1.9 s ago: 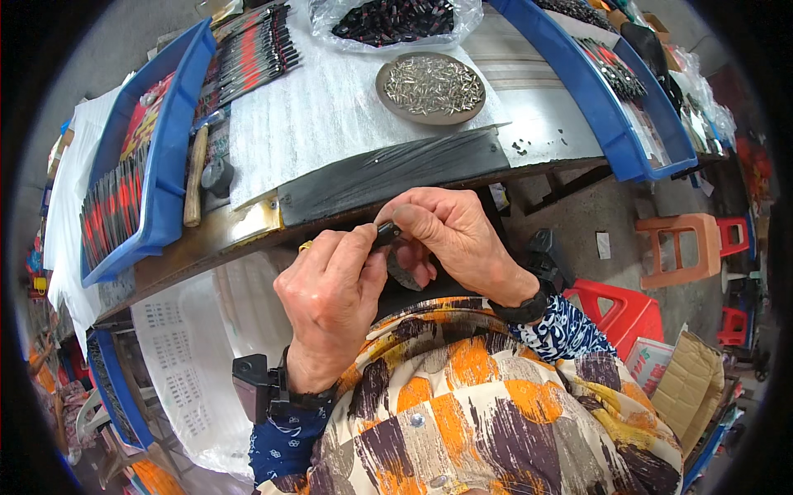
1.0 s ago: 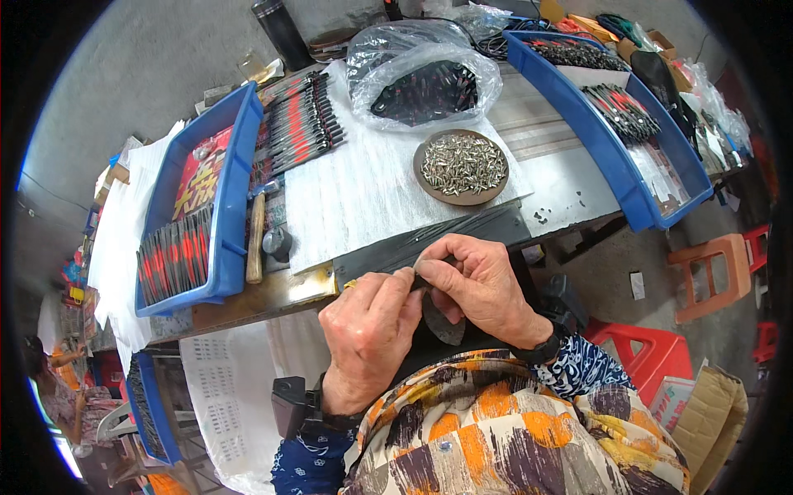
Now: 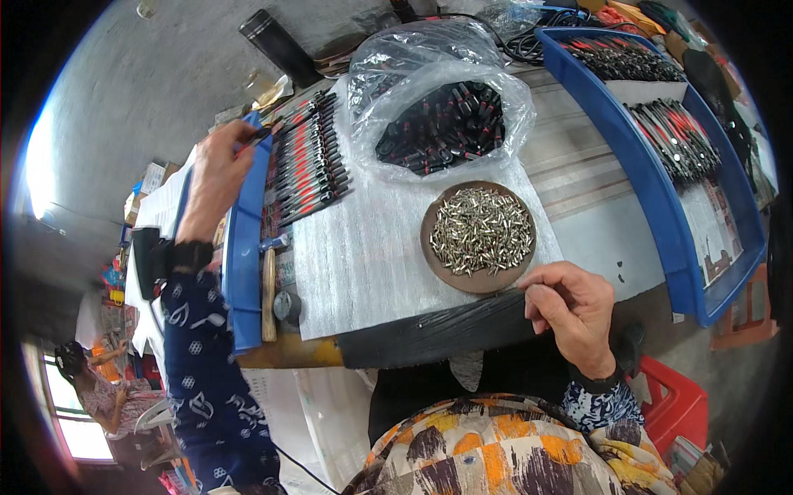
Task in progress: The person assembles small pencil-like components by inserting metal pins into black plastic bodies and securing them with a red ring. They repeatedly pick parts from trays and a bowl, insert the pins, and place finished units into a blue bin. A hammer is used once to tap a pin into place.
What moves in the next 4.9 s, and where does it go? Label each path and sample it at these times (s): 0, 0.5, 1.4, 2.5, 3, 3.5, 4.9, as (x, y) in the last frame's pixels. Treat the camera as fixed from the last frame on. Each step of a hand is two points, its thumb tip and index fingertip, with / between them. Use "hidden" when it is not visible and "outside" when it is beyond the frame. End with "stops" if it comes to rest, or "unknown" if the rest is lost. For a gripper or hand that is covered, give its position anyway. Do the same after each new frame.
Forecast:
assembled black and red drawing compass: (256, 135) (296, 115) (300, 114) hidden hidden hidden hidden
left hand: (252, 143)/(253, 126) (295, 127)/(297, 117) (299, 122)/(303, 111) (209, 282)/(206, 258) (218, 280)/(211, 256) (219, 288)/(208, 269) (281, 301)/(268, 281)
right hand: (533, 286)/(523, 283) (536, 303)/(531, 295) (537, 312)/(534, 305) (549, 263)/(540, 261) (552, 286)/(546, 286) (668, 214)/(670, 206) (580, 44)/(593, 34)

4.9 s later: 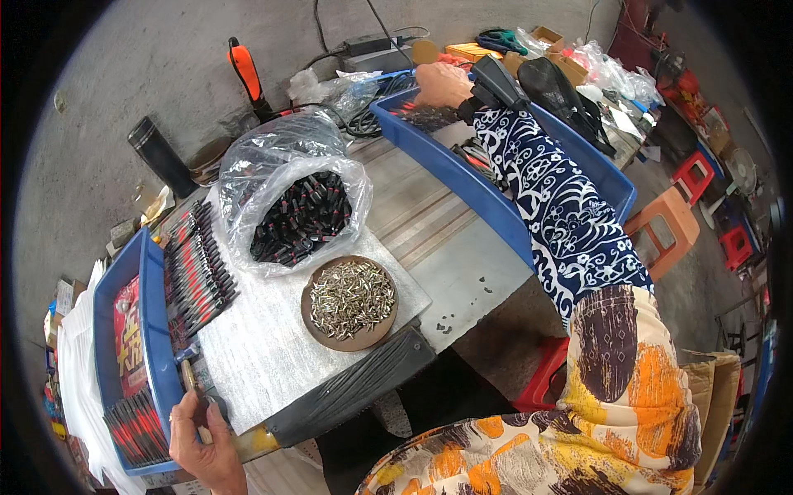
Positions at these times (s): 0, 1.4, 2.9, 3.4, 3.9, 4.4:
grey and red compass leg with needle tip: hidden hidden (318, 459) (288, 448) (168, 408) (175, 399)
grey and red compass leg with thumbscrew: hidden hidden (328, 463) (299, 450) (184, 412) (188, 405)
left hand: (206, 405)/(189, 388) (242, 437)/(230, 421) (313, 459)/(310, 442) (280, 449)/(281, 433) (142, 401)/(151, 373) (152, 392)/(159, 367)
right hand: (415, 102)/(426, 88) (389, 107)/(390, 110) (327, 470)/(283, 433) (294, 463)/(253, 415) (166, 425)/(128, 357) (173, 420)/(135, 354)

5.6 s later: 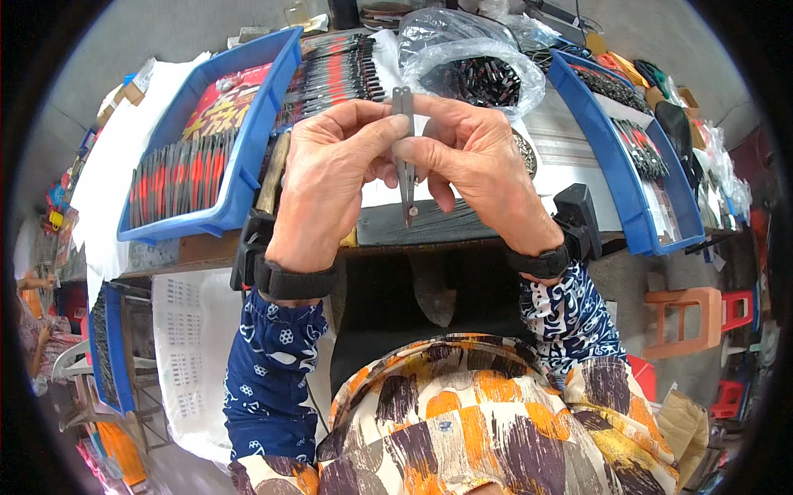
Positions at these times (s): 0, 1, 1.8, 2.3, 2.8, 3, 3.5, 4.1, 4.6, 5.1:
grey and red compass leg with needle tip: (400, 148) (409, 184) (426, 239) (427, 239) (405, 219) (397, 216) (262, 162) (215, 187) (212, 210) (214, 213)
grey and red compass leg with thumbscrew: (409, 155) (413, 188) (429, 244) (429, 245) (413, 223) (405, 221) (402, 186) (392, 195) stops
wooden-handled hammer: (274, 167) (274, 167) (274, 167) (274, 167) (274, 167) (274, 167) (274, 167) (274, 167) (274, 167) (290, 181)
round metal anvil block: (297, 183) (297, 183) (297, 183) (297, 183) (297, 183) (297, 183) (297, 183) (297, 186) (313, 174) (322, 183)
left hand: (401, 119)/(404, 118) (404, 153)/(407, 154) (436, 206)/(436, 211) (438, 207)/(439, 206) (409, 194)/(412, 193) (402, 202)/(405, 199) (264, 145)/(262, 143) (211, 181)/(204, 172) (213, 210)/(200, 198) (218, 213)/(203, 200)
right hand: (400, 144)/(386, 107) (405, 172)/(395, 154) (453, 178)/(432, 177) (452, 179)/(434, 177) (413, 227)/(409, 191) (395, 236)/(387, 203) (407, 195)/(407, 183) (301, 189)/(291, 162) (321, 181)/(327, 162) (280, 178)/(285, 174)

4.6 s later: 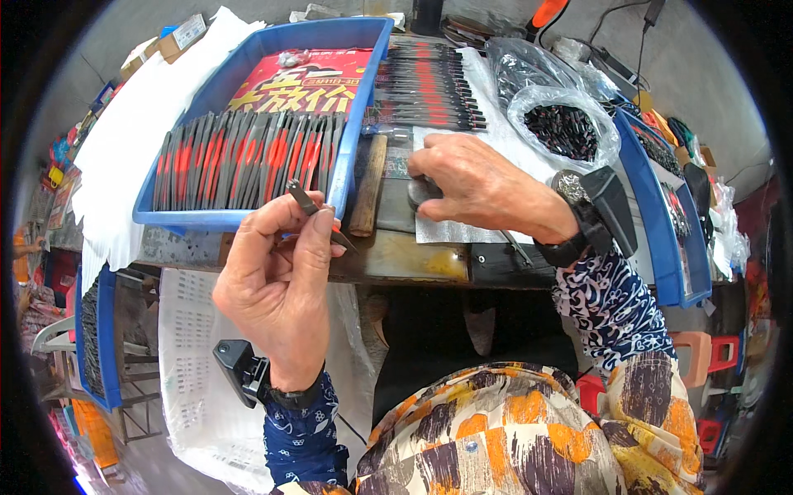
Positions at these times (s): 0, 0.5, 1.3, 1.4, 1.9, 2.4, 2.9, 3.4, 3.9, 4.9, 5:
grey and red compass leg with needle tip: (321, 215) (324, 220) (416, 162) (416, 162) (423, 158) (419, 164) (421, 165) (422, 163) (424, 166) (368, 234) (363, 236)
wooden-handled hammer: (370, 181) (382, 192) (506, 151) (501, 156) (535, 146) (534, 107) (527, 103) (501, 114) (466, 126) (418, 145) (408, 163)
left hand: (322, 216)/(304, 195) (328, 221)/(309, 199) (416, 160)/(408, 146) (416, 155)/(408, 141) (428, 165)/(418, 154) (422, 172)/(418, 168) (423, 170)/(424, 168) (422, 169)/(425, 168) (421, 168)/(426, 166) (371, 243)/(368, 230) (373, 251)/(367, 240)
right hand: (429, 202)/(440, 183) (373, 186)/(371, 181) (524, 171)/(499, 140) (526, 187)/(505, 150) (553, 203)/(531, 148) (566, 165)/(558, 105) (568, 158)/(551, 97) (538, 150)/(518, 103) (569, 144)/(542, 92) (410, 163)/(413, 131) (401, 199)/(410, 160)

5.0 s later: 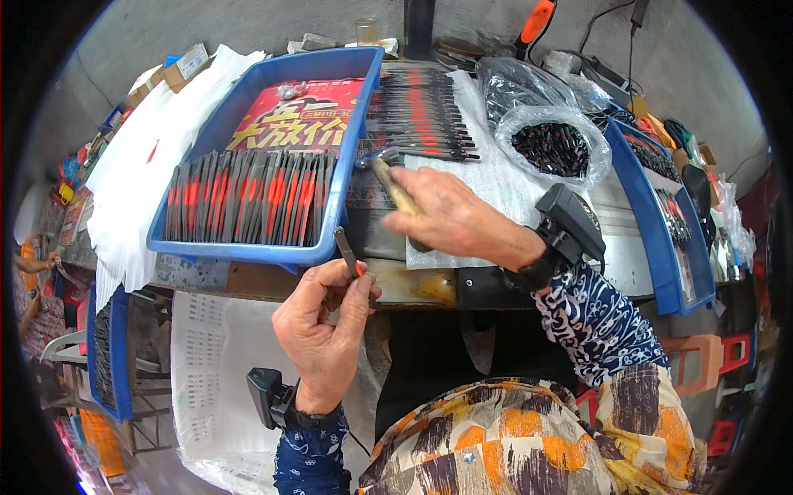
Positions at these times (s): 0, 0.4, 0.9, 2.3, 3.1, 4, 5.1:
grey and red compass leg with needle tip: (356, 266) (345, 273) (348, 277) (518, 311) (541, 275) (518, 229) (502, 251)
grey and red compass leg with thumbscrew: hidden hidden (492, 256) (544, 316) (569, 291) (538, 242) (520, 259)
wooden-handled hammer: (399, 194) (365, 201) stops
round metal anvil block: (420, 241) (423, 234) (389, 232) stops
left hand: (365, 280)/(360, 270) (352, 283)/(349, 272) (356, 286)/(353, 269) (520, 304)/(518, 294) (539, 269)/(538, 261) (523, 210)/(518, 205) (504, 253)/(506, 243)
right hand: (393, 229)/(402, 190) (428, 244)/(417, 212) (475, 250)/(492, 236) (529, 325)/(515, 274) (542, 293)/(534, 231) (521, 230)/(500, 177) (503, 263)/(505, 219)

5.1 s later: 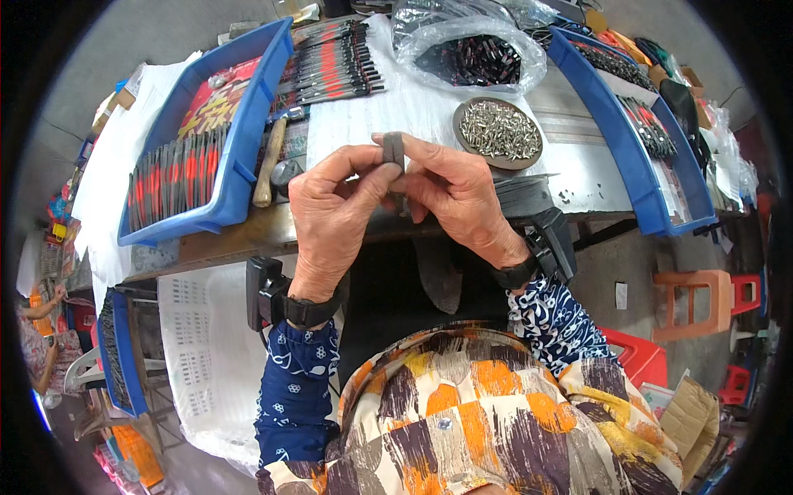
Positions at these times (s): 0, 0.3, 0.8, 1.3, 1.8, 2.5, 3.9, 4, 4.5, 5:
grey and red compass leg with needle tip: (389, 168) (391, 177) (412, 265) (394, 214) (335, 206) (346, 182) (414, 232) (414, 233) (421, 245) (428, 273)
grey and red compass leg with thumbscrew: (399, 171) (401, 181) (418, 265) (399, 219) (340, 211) (350, 187) (416, 238) (416, 240) (424, 250) (431, 277)
black plastic compass head cap: hidden hidden hidden hidden hidden hidden (461, 208) (461, 209) (455, 225) (455, 257)
left hand: (392, 170)/(392, 159) (392, 172)/(392, 162) (419, 244)/(424, 236) (416, 217)/(409, 196) (357, 210)/(352, 188) (365, 186)/(363, 165) (418, 241)/(422, 217) (419, 241)/(423, 217) (422, 255)/(429, 229) (431, 279)/(434, 258)
right hand: (396, 182)/(383, 135) (390, 194)/(379, 133) (426, 221)/(420, 214) (422, 191)/(418, 181) (506, 67)/(506, 61) (490, 60)/(496, 53) (469, 194)/(453, 198) (469, 195)/(454, 199) (463, 211)/(453, 217) (455, 265)/(448, 255)

